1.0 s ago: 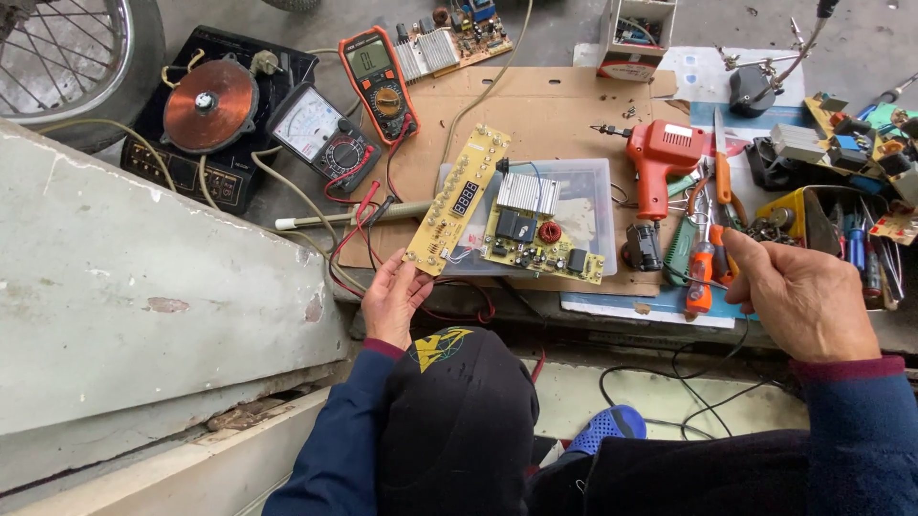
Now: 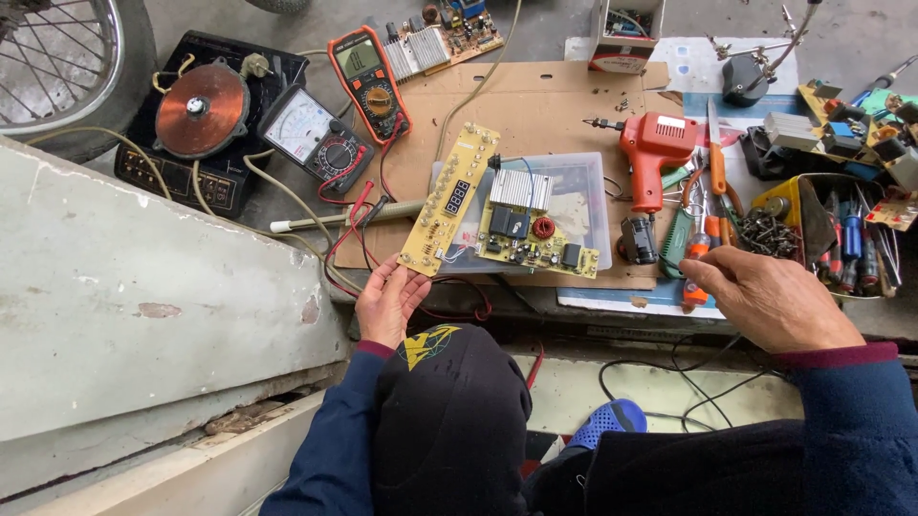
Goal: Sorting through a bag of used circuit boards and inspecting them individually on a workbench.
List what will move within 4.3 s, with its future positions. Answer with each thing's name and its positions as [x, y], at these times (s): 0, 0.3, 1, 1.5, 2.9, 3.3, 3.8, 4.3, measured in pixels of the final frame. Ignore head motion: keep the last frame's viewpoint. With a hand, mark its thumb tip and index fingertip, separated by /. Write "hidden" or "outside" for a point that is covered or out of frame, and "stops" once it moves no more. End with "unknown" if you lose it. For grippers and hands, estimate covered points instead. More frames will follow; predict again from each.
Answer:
long yellow circuit board with digit display: [449, 199] [449, 197] [447, 198] [446, 199] [445, 193] [445, 187] [444, 199] [423, 198]
right hand: [690, 266]/[709, 285] [691, 267]/[708, 286] [687, 267]/[707, 287] [687, 268]/[703, 284] [688, 265]/[704, 281] [689, 264]/[709, 278] [681, 279]/[694, 288] [679, 263]/[698, 267]

